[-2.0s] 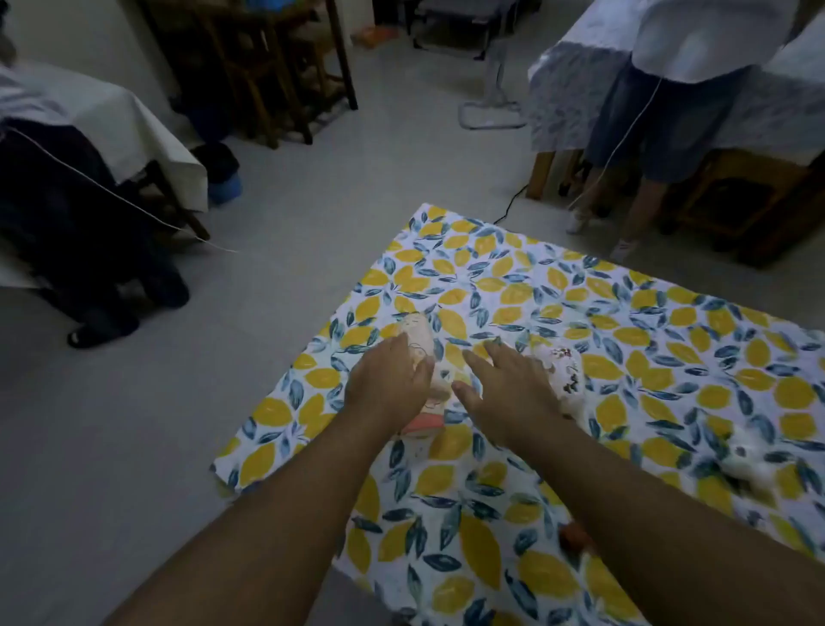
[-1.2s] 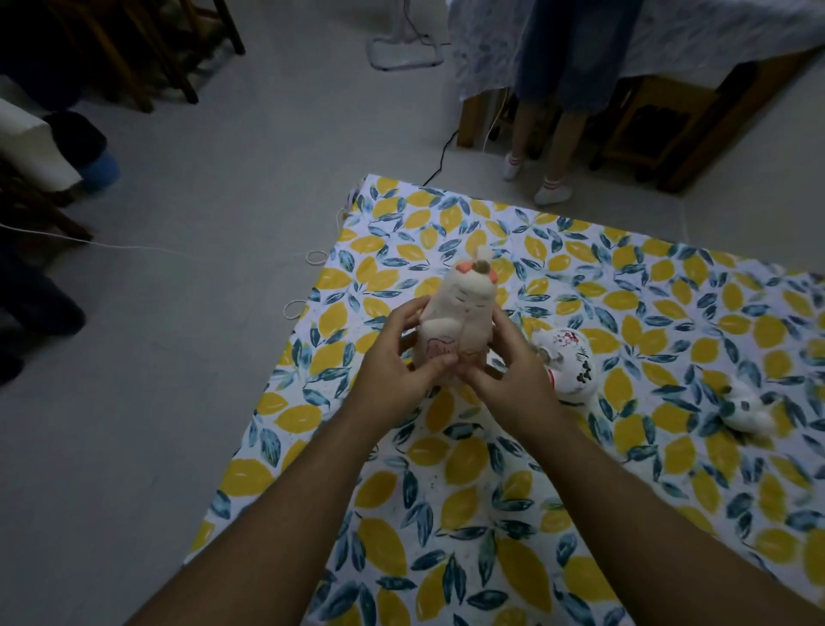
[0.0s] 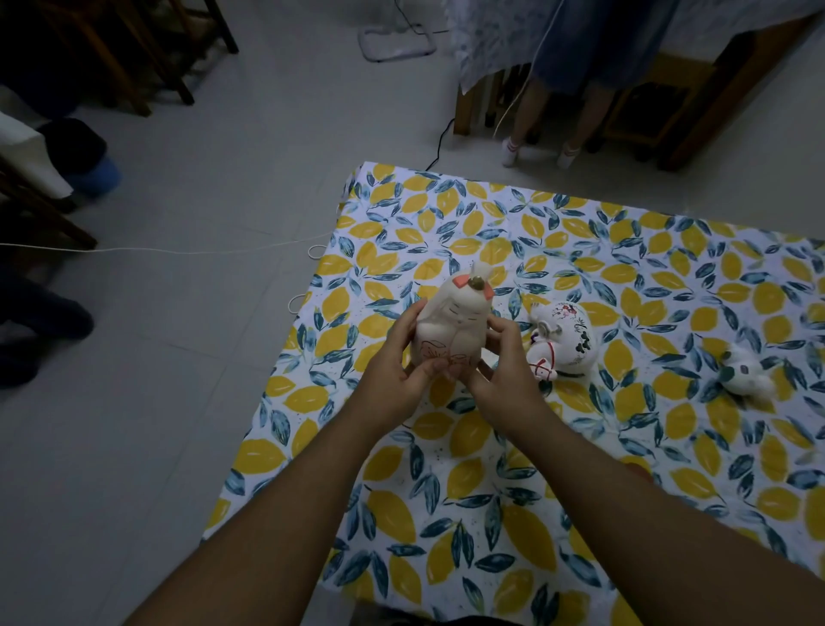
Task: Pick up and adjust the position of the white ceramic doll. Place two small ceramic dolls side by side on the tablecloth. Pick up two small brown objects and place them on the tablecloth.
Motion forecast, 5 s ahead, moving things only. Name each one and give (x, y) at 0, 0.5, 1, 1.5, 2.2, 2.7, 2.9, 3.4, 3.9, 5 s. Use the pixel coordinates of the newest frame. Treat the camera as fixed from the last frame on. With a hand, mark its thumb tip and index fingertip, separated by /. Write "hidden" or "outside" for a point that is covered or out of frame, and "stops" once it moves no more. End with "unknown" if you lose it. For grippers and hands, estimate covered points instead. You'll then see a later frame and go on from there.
painted ceramic lucky cat doll: (562, 341) (562, 341) (562, 341) (570, 334) (609, 344) (561, 355) (561, 353) (562, 360) (564, 367) (564, 367)
tiny white ceramic doll: (746, 374) (746, 374) (746, 374) (742, 361) (668, 382) (626, 382) (627, 386) (636, 390) stops
small brown gourd-shaped object: (610, 487) (610, 487) (610, 487) (610, 487) (610, 487) (610, 487) (610, 487) (610, 487) hidden (735, 441)
small brown gourd-shaped object: hidden outside outside outside outside outside outside outside outside (817, 449)
left hand: (442, 356)/(425, 299) (448, 362)/(411, 311) (614, 419)/(568, 366) (588, 342)/(546, 312) (627, 369)/(611, 320) (572, 385)/(568, 336) (570, 385)/(566, 335) (614, 399)/(594, 347) (667, 502)/(653, 449) (766, 458)/(766, 430)
right hand: (451, 365)/(473, 321) (472, 363)/(495, 316) (627, 407)/(634, 358) (754, 367)/(770, 341) (669, 390)/(665, 353) (620, 393)/(624, 351) (625, 399)/(631, 356) (634, 414)/(649, 367) (745, 519)/(750, 473) (817, 462)/outside

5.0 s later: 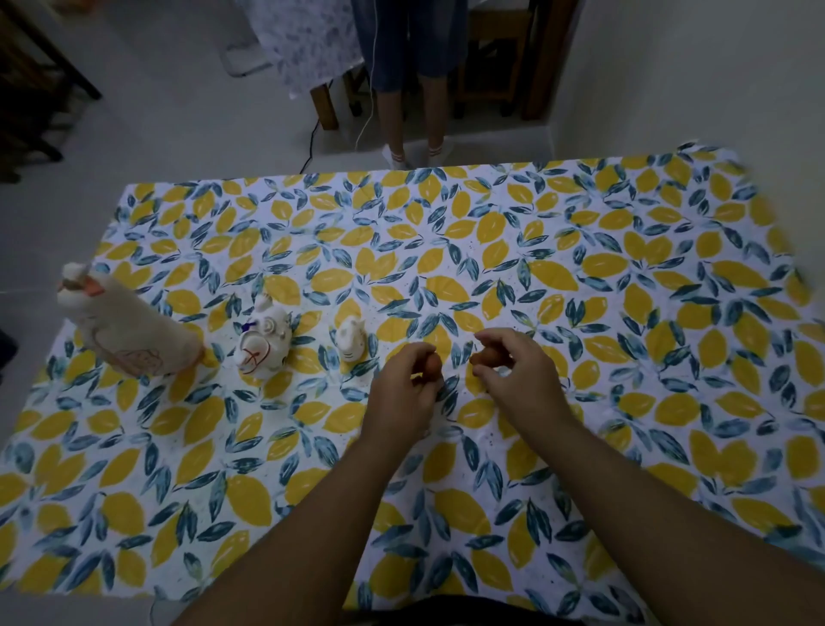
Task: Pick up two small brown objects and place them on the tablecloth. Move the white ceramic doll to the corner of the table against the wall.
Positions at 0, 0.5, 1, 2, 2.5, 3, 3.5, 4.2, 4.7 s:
tall white ceramic doll: (126, 328) (126, 328) (126, 328) (126, 328) (126, 328) (89, 283) (449, 200) (781, 174) (783, 174)
small brown gourd-shaped object: (428, 367) (425, 339) stops
small brown gourd-shaped object: (489, 356) (468, 339) stops
left hand: (436, 376)/(435, 351) (429, 346)/(430, 324) (432, 347)/(427, 320) (293, 376)/(267, 334) (103, 347)/(62, 312) (41, 305)/(19, 255) (406, 170)/(423, 141) (777, 136)/(797, 131) (778, 133)/(794, 127)
right hand: (476, 369)/(476, 338) (460, 344)/(459, 317) (476, 351)/(457, 321) (311, 364)/(322, 315) (126, 347)/(158, 290) (60, 326)/(89, 245) (426, 235)/(482, 168) (769, 169)/(821, 161) (768, 169)/(820, 163)

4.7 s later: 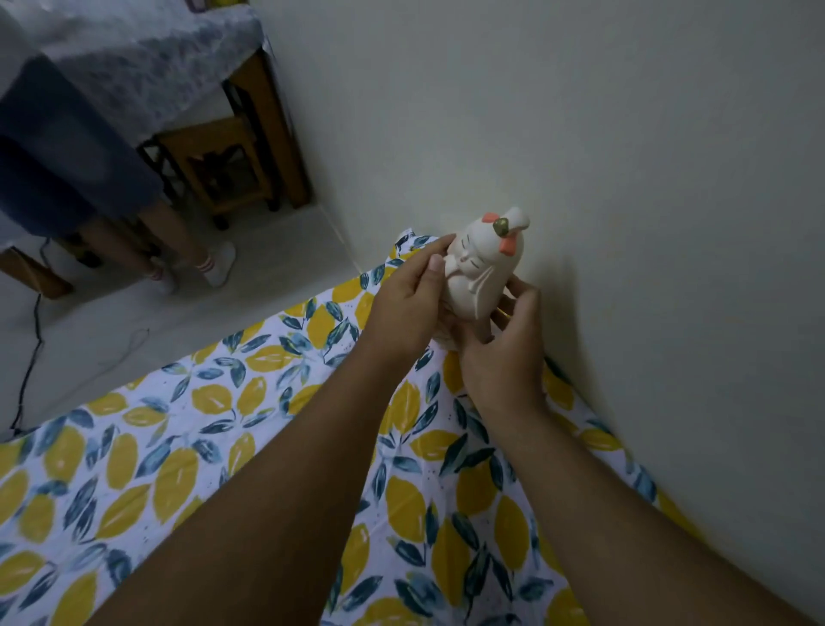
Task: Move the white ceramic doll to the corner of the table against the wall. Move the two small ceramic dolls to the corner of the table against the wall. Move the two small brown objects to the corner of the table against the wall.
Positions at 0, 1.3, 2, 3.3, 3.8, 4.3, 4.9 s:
tall white ceramic doll: (480, 274) (466, 286) stops
painted ceramic lucky cat doll: hidden hidden outside (505, 410) (493, 413) stops
tiny white ceramic doll: outside outside outside (538, 486) (525, 494) (537, 489) (537, 489)
left hand: (436, 259)/(452, 241) outside outside (492, 444)/(499, 383) (465, 482)/(441, 392) outside outside
right hand: (447, 305)/(493, 277) outside outside (512, 499)/(536, 485) (486, 526)/(514, 471) outside outside

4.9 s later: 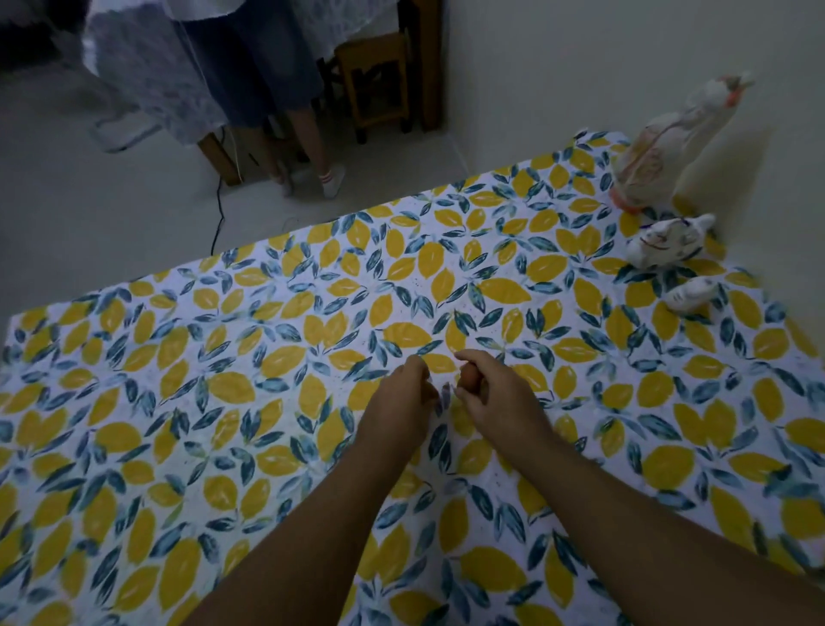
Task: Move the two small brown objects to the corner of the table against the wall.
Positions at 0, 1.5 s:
small brown gourd-shaped object: (470, 377) (815, 391)
left hand: (429, 395)/(428, 378) (748, 366)/(761, 342)
right hand: (458, 388)/(456, 352) (757, 397)/(784, 385)

